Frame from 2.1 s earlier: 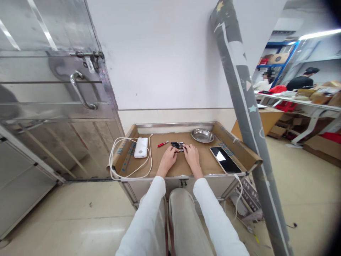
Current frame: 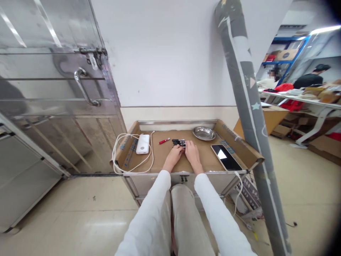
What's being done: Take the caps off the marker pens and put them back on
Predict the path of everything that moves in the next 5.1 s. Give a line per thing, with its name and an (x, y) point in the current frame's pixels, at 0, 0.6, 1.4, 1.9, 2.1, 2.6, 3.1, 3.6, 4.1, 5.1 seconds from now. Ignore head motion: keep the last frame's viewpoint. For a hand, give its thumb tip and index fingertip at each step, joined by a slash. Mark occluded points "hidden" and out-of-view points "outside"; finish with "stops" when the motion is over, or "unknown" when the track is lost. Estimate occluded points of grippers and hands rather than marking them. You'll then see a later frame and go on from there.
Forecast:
red marker pen: (164, 141) (164, 141) (164, 141) (164, 141) (164, 141) (164, 141) (164, 141) (166, 141) (179, 145) (178, 148)
left hand: (183, 151)/(186, 152) (182, 152)/(184, 152) (175, 150)/(176, 150) (175, 150)/(177, 150) (172, 150)/(173, 148) (172, 150)/(173, 147) (168, 147)/(166, 140) (166, 145)/(165, 145) (180, 147)/(180, 147) (174, 145)/(176, 139)
right hand: (187, 144)/(185, 144) (186, 145)/(184, 144) (182, 148)/(181, 149) (185, 148)/(181, 148) (186, 149)/(182, 149) (185, 150)/(179, 149) (186, 151)/(181, 149) (189, 152)/(187, 143) (184, 149)/(184, 140) (182, 152)/(181, 152)

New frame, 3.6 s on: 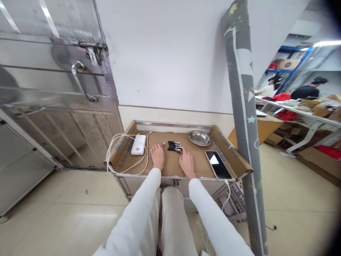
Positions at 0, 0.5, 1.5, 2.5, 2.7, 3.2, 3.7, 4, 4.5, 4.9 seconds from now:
red marker pen: (162, 144) (174, 149) (173, 153) (176, 153) (176, 154) (177, 153) (174, 152) stops
left hand: (161, 148)/(160, 148) (174, 152)/(174, 151) (169, 149)/(171, 144) (171, 152)/(173, 152) (172, 154)/(173, 154) (173, 156)/(175, 155) (172, 153)/(172, 153) (171, 153)/(171, 152) (168, 149)/(168, 150) (161, 149)/(163, 148)
right hand: (183, 157)/(182, 148) (179, 154)/(179, 145) (176, 156)/(175, 157) (183, 154)/(183, 155) (182, 154)/(183, 155) (180, 155)/(177, 153) (180, 154)/(177, 153) (182, 155)/(179, 154) (183, 155)/(180, 151) (185, 153)/(182, 151)

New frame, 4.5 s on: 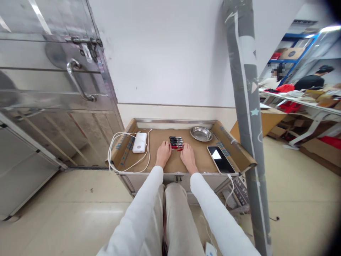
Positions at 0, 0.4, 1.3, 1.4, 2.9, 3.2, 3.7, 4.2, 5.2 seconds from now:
red marker pen: (176, 149) (176, 148) (176, 148) (176, 148) (175, 146) (174, 146) (175, 147) (175, 145) (162, 142)
left hand: (169, 146)/(170, 146) (162, 146)/(164, 144) (166, 146)/(169, 142) (168, 149)/(172, 145) (174, 146)/(175, 145) (174, 146)/(176, 143) (171, 145)/(175, 142) (175, 147)/(175, 146) (161, 144)/(161, 143)
right hand: (185, 151)/(182, 146) (187, 149)/(184, 146) (185, 148)/(183, 146) (185, 148)/(184, 147) (179, 146)/(178, 145) (178, 146)/(176, 146) (180, 146)/(177, 143) (184, 144)/(182, 143) (181, 147)/(176, 145)

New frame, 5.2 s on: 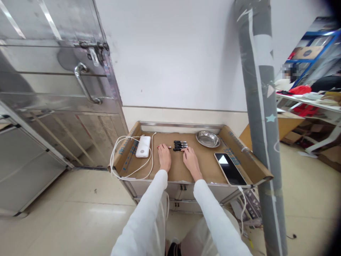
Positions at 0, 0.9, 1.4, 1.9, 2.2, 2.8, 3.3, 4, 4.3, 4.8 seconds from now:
black marker pen: (180, 150) (180, 150) (180, 150) (180, 151) (180, 150) (180, 150) (180, 150) (181, 150) (179, 150) (169, 148)
left hand: (165, 149)/(166, 148) (176, 152)/(177, 152) (176, 152)/(177, 152) (176, 152)/(177, 152) (176, 152)/(178, 152) (178, 152)/(179, 153) (175, 153)/(181, 148) (179, 153)/(179, 152) (179, 152)/(179, 150) (168, 150)/(169, 149)

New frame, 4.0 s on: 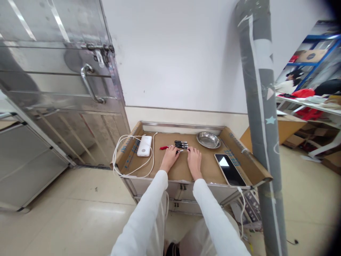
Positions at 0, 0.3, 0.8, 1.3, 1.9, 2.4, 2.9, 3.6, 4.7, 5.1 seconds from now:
black marker pen: (181, 150) (179, 150) (170, 148) (167, 148) (164, 148) stops
black marker pen: (182, 146) (182, 146) (182, 146) (182, 146) (182, 146) (182, 146) (181, 148) (181, 152) (165, 150) (163, 151)
left hand: (179, 152)/(179, 152) (179, 152)/(179, 150) (169, 149)/(170, 149) (169, 150)/(170, 147) (178, 153)/(179, 152) (177, 152)/(179, 152) (177, 152)/(180, 149) (181, 154)/(180, 153) (171, 151)/(172, 149) (177, 148)/(178, 147)
right hand: (189, 151)/(188, 150) (185, 152)/(183, 146) (186, 153)/(183, 145) (188, 154)/(184, 148) (187, 153)/(185, 152) (185, 153)/(183, 153) (184, 152)/(182, 152) (189, 151)/(187, 150) (184, 152)/(179, 145) (186, 150)/(183, 145)

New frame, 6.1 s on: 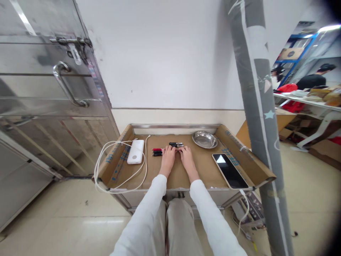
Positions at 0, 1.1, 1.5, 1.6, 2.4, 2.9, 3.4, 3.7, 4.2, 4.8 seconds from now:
black marker pen: (177, 146) (174, 153) (171, 154) (170, 156) (157, 157) stops
left hand: (175, 151)/(175, 151) (174, 157)/(173, 156) (171, 155)/(171, 152) (170, 155)/(170, 152) (162, 158)/(163, 154) (171, 152)/(172, 149) (173, 150)/(174, 150) stops
right hand: (180, 151)/(177, 150) (187, 151)/(183, 150) (177, 157)/(172, 147) (176, 158)/(173, 145) (179, 152)/(174, 147) (182, 151)/(180, 148) (183, 151)/(183, 150) (183, 151)/(183, 150) (184, 151)/(184, 150) (181, 151)/(179, 150)

